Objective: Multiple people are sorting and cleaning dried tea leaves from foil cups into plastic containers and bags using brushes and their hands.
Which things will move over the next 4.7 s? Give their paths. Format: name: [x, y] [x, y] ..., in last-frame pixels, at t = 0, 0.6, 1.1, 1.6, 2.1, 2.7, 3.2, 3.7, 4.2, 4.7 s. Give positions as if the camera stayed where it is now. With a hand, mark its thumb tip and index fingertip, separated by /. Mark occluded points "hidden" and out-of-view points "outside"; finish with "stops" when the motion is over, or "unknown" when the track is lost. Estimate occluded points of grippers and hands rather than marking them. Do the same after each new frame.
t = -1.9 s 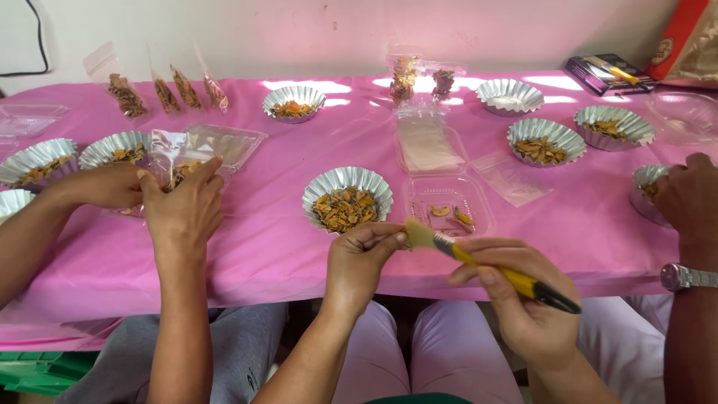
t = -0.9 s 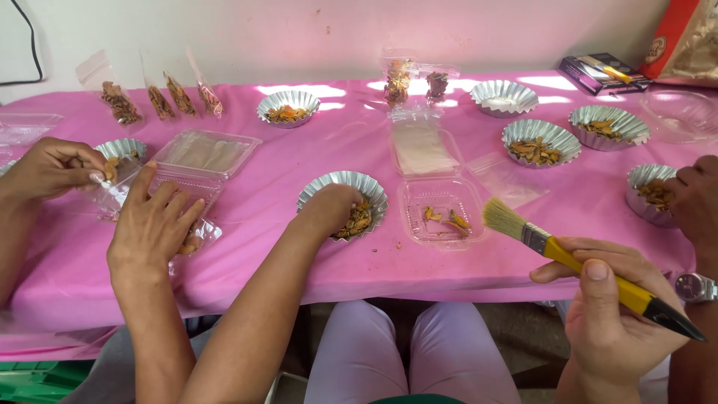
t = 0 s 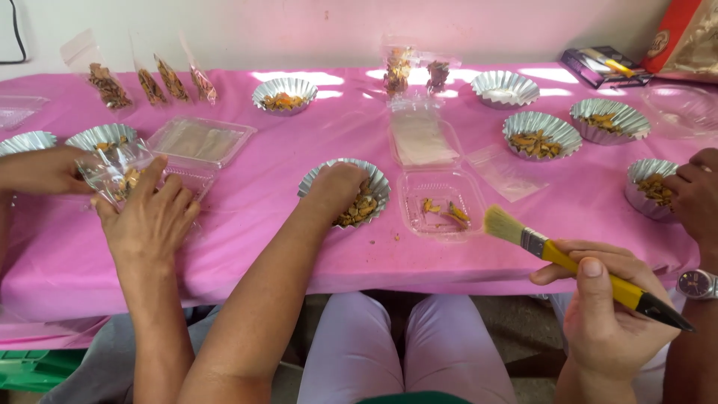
yellow-handled paintbrush: [583, 268] [579, 276] [572, 273] [559, 270] [534, 257] [443, 213] [420, 244] [466, 245] [443, 238] [430, 240]
small yellow dried leaf piece: hidden hidden hidden hidden hidden [360, 212] [368, 217] [382, 222] [412, 239] [398, 244]
left hand: [349, 189]/[351, 195] [333, 183]/[345, 187] [338, 195]/[347, 204] [343, 191]/[348, 186] [342, 185]/[347, 173] [362, 215]/[352, 182] [368, 219]/[348, 184] [381, 229]/[363, 197] [401, 243]/[396, 209] [396, 249]/[399, 234]
right hand: [588, 258]/[574, 255] [581, 262]/[568, 261] [573, 261]/[563, 265] [561, 262]/[550, 262] [532, 248]/[521, 246] [437, 207]/[438, 205] [404, 240]/[407, 239] [461, 236]/[457, 236] [426, 248]/[419, 230] [408, 257]/[404, 243]

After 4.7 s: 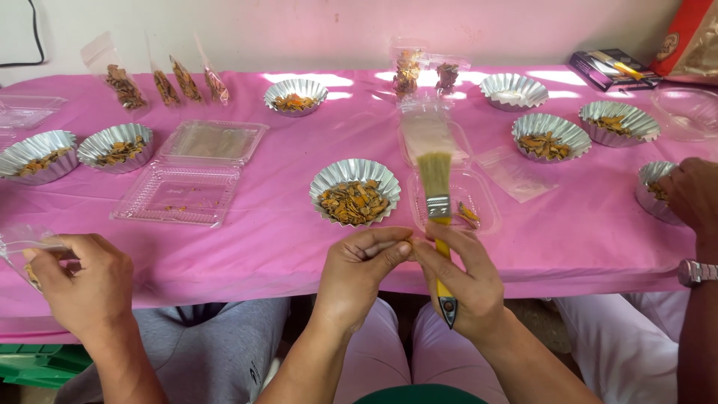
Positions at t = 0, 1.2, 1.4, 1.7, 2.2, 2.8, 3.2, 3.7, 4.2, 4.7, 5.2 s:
yellow-handled paintbrush: [442, 238] [525, 267] [509, 268] [569, 269] [565, 268] [577, 269] [499, 253] [446, 231] [449, 234] [438, 230] [481, 255]
small yellow dried leaf piece: [411, 241] [408, 230] [420, 225] [432, 198] hidden hidden hidden hidden hidden hidden hidden
orange dried leaf piece: hidden hidden hidden hidden hidden hidden [354, 182] [380, 191] [416, 219] [413, 222] [406, 218]
left hand: [408, 246]/[411, 231] [404, 231]/[397, 195] [414, 223]/[409, 188] [408, 199]/[439, 165] [346, 189]/[355, 193] [345, 194]/[353, 197] [353, 181]/[361, 183] [375, 196]/[377, 193] [405, 216]/[410, 210] [413, 228]/[410, 204] [403, 222]/[396, 196]
right hand: [420, 254]/[417, 240] [530, 263]/[511, 257] [509, 258]/[499, 266] [569, 257]/[555, 254] [565, 255]/[550, 256] [577, 254]/[560, 256] [495, 249]/[484, 252] [433, 238]/[425, 235] [430, 235]/[432, 223] [430, 240]/[424, 221] [472, 258]/[456, 248]

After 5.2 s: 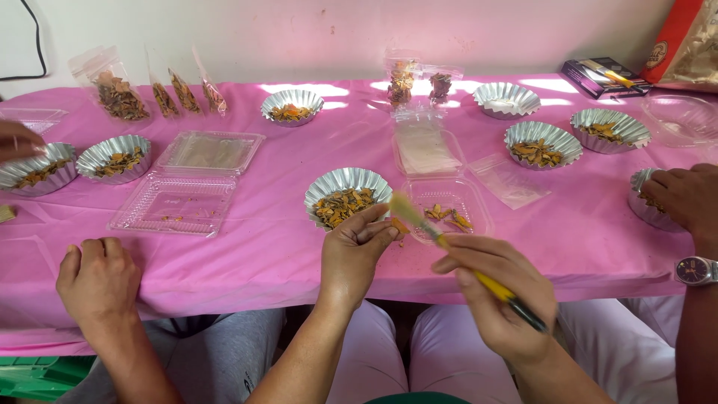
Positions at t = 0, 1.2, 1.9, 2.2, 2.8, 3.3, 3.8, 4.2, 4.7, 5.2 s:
yellow-handled paintbrush: [468, 263] [580, 252] [557, 263] [559, 260] [458, 209] [447, 218] [432, 238] [424, 229] [469, 274] [475, 283]
orange dried leaf piece: [398, 226] [437, 202] hidden hidden hidden hidden hidden hidden hidden hidden
yellowish dried leaf piece: hidden hidden hidden hidden [382, 207] [385, 213] [406, 233] [401, 231] [389, 221] [405, 220]
left hand: [395, 229]/[389, 204] [434, 201]/[434, 183] [346, 212]/[346, 208] [347, 187]/[357, 186] [383, 214]/[382, 204] [388, 213]/[385, 205] [410, 231]/[414, 218] [405, 236]/[402, 220] [385, 229]/[384, 217] [401, 220]/[406, 212]
right hand: [459, 266]/[444, 256] [566, 244]/[560, 241] [549, 254]/[541, 254] [547, 252]/[540, 252] [449, 207]/[447, 203] [442, 213]/[439, 209] [410, 235]/[412, 225] [412, 239]/[403, 233] [461, 263]/[449, 265] [470, 267]/[462, 272]

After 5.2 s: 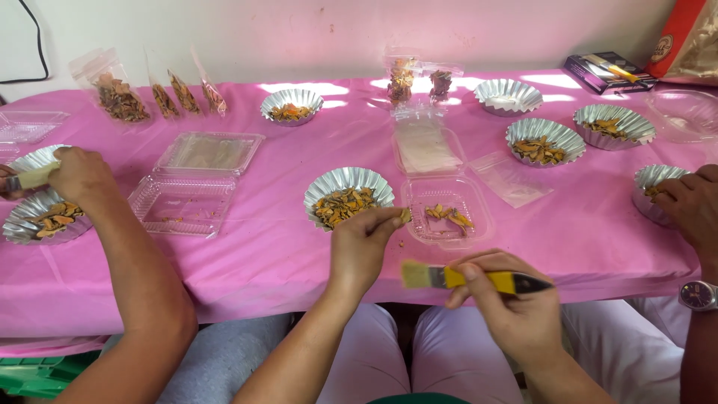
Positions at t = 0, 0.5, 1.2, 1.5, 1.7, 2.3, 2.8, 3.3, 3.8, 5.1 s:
yellow-handled paintbrush: [476, 278] [541, 271] [551, 275] [552, 274] [550, 272] [446, 223] [429, 230] [437, 227] [449, 228] [563, 252]
yellowish dried leaf piece: [405, 215] [454, 231] [454, 231] [454, 231] [454, 231] hidden hidden hidden hidden hidden
long orange dried leaf piece: hidden hidden hidden hidden hidden [355, 194] [370, 197] [417, 220] [405, 222] [458, 214]
left hand: [401, 216]/[406, 208] [416, 202]/[424, 203] [328, 212]/[340, 212] [335, 196]/[341, 203] [335, 185]/[352, 182] [348, 189]/[354, 177] [371, 202]/[370, 181] [410, 214]/[412, 196] [404, 222]/[401, 200] [336, 195]/[360, 191]
right hand: [470, 263]/[463, 268] [539, 261]/[525, 264] [550, 263]/[537, 264] [551, 262]/[536, 263] [548, 259]/[534, 261] [441, 218]/[437, 216] [420, 227]/[415, 232] [417, 226]/[423, 217] [432, 230]/[432, 220] [555, 238]/[544, 239]

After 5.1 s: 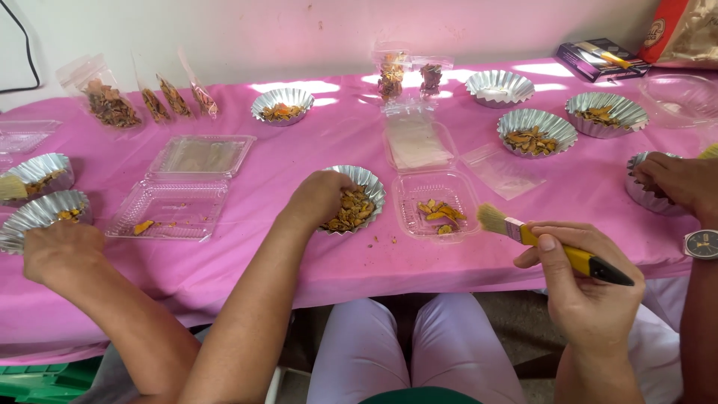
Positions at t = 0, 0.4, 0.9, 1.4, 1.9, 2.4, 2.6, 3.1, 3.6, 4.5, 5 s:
yellow-handled paintbrush: [552, 247] [541, 252] [441, 233] [437, 235] [449, 243] [478, 219] [477, 234] [547, 236] [532, 243] [482, 236] [460, 194]
orange-brown dried leaf piece: hidden hidden [368, 205] [377, 204] [381, 217] [384, 216] [401, 210] hidden hidden hidden hidden
yellow-orange dried leaf piece: hidden hidden hidden hidden hidden hidden hidden hidden hidden [349, 174] [382, 207]
left hand: [330, 195]/[354, 191] [336, 203]/[344, 206] [369, 204]/[374, 198] [377, 206]/[378, 198] [379, 216]/[380, 196] [383, 215]/[366, 177] [400, 211]/[391, 178] [356, 195]/[376, 187] [354, 187]/[354, 191] [341, 182]/[349, 177] [381, 214]/[381, 207]
right hand: [544, 233]/[534, 234] [534, 239]/[522, 242] [435, 229]/[433, 224] [426, 230]/[427, 227] [441, 234]/[439, 234] [484, 209]/[471, 209] [481, 218]/[470, 221] [546, 226]/[533, 223] [531, 234]/[520, 234] [478, 223]/[468, 224] [453, 198]/[449, 190]

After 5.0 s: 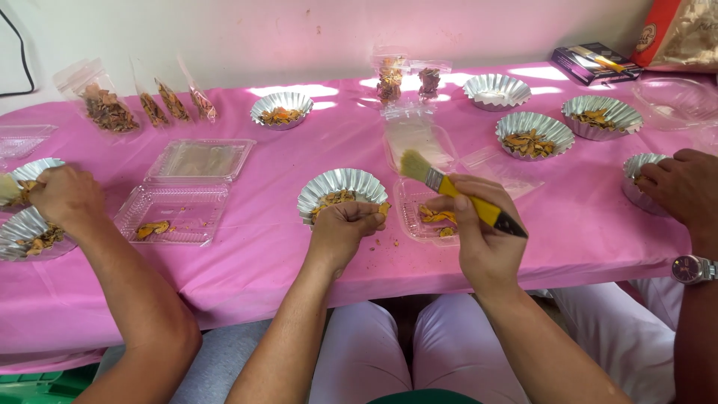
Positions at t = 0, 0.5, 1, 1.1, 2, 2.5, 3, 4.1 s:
yellow-handled paintbrush: [463, 195] [471, 209] [490, 226] [485, 237] [573, 237] [584, 243] [461, 235] [435, 230]
yellow-orange dried leaf piece: [384, 209] [388, 211] [396, 230] [393, 232] [427, 209] hidden hidden hidden
left hand: [383, 216]/[382, 209] [388, 216]/[387, 209] [392, 238]/[393, 227] [392, 241]/[398, 224] [435, 226]/[432, 201] [367, 181]/[372, 186] [315, 210]/[326, 210] [372, 220]/[372, 197]
right hand: [456, 200]/[452, 192] [458, 212]/[452, 209] [506, 226]/[492, 219] [501, 233]/[488, 226] [586, 232]/[570, 229] [588, 237]/[579, 231] [454, 231]/[449, 236] [429, 233]/[423, 232]

